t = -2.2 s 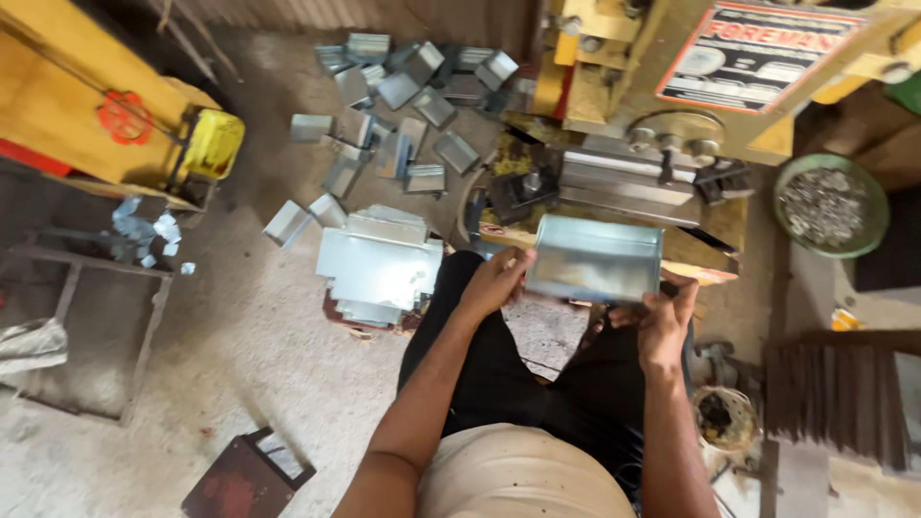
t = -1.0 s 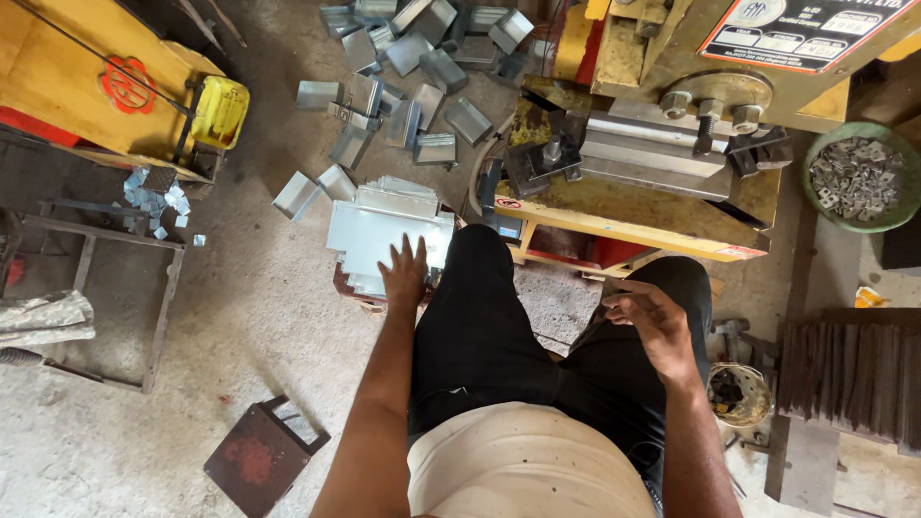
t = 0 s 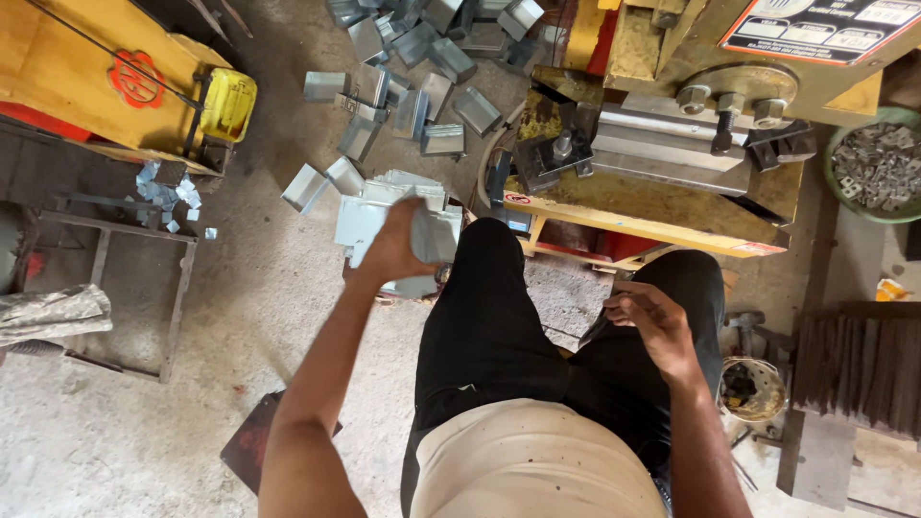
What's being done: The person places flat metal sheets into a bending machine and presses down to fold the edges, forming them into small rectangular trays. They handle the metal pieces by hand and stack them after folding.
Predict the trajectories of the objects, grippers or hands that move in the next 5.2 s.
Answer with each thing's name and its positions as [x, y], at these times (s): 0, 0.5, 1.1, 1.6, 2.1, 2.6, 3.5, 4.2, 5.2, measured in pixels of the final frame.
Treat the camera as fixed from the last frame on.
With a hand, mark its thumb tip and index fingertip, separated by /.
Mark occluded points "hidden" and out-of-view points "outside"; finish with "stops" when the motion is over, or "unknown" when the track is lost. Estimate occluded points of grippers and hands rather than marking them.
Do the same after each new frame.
galvanized sheet metal piece: [413, 235] [560, 320] [713, 227] [711, 213] [730, 217] [743, 201] [703, 208] [736, 200] [719, 192]
left hand: [440, 269]/[424, 199] [490, 218]/[563, 192] [600, 240]/[605, 235] [585, 219]/[595, 222] [558, 205]/[604, 205] [607, 267]/[646, 246] [596, 225]/[598, 208] [562, 205]/[601, 206] [611, 238]/[618, 229]
right hand: [625, 304]/[617, 287] [642, 343]/[610, 312] [726, 269]/[724, 244] [762, 247]/[761, 217] [824, 226]/[763, 209] [671, 317]/[663, 286] [728, 255]/[747, 220] [827, 231]/[753, 223] [685, 242]/[664, 244]

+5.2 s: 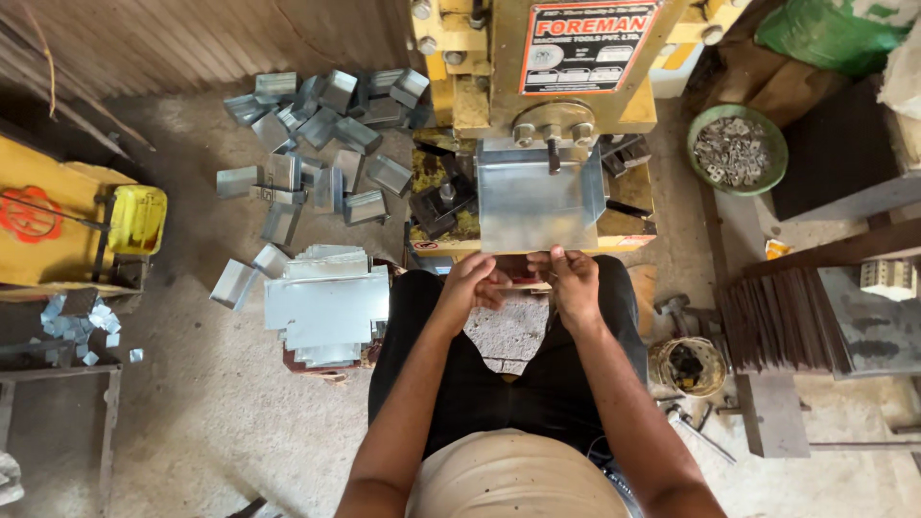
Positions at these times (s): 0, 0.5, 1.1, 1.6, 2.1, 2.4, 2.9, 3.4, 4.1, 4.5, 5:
galvanized sheet metal piece: [538, 201] [542, 187] [529, 250] [539, 185] [546, 177] [575, 188] [542, 251] [300, 167] [307, 132] stops
left hand: [493, 259]/[502, 251] [536, 209]/[548, 231] [439, 230]/[500, 237] [493, 219]/[484, 200] [486, 218]/[464, 184] [500, 244]/[495, 211] [495, 270]/[469, 259] [321, 292]/[296, 273] [368, 312]/[370, 266] [373, 334]/[366, 274] [376, 323]/[371, 267]
right hand: [556, 248]/[543, 253] [581, 252]/[561, 252] [592, 241]/[591, 204] [571, 217]/[595, 180] [564, 220]/[598, 188] [588, 227]/[588, 212] [576, 262]/[569, 249] [529, 329]/[517, 310] [553, 333]/[547, 314] [527, 330]/[520, 310] [556, 332]/[551, 316]

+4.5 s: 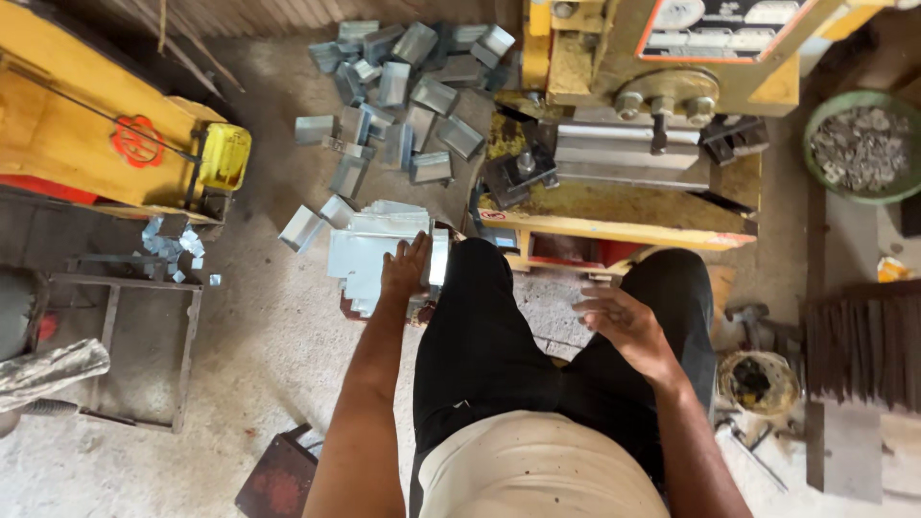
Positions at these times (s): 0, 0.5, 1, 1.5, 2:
left hand: [425, 295]/[425, 234] [429, 284]/[430, 228] [420, 256]/[404, 213] [413, 291]/[400, 255] [430, 275]/[432, 242]
right hand: [592, 319]/[586, 296] [623, 326]/[619, 306] [583, 312]/[576, 295] [600, 315]/[592, 302] [592, 311]/[583, 299]

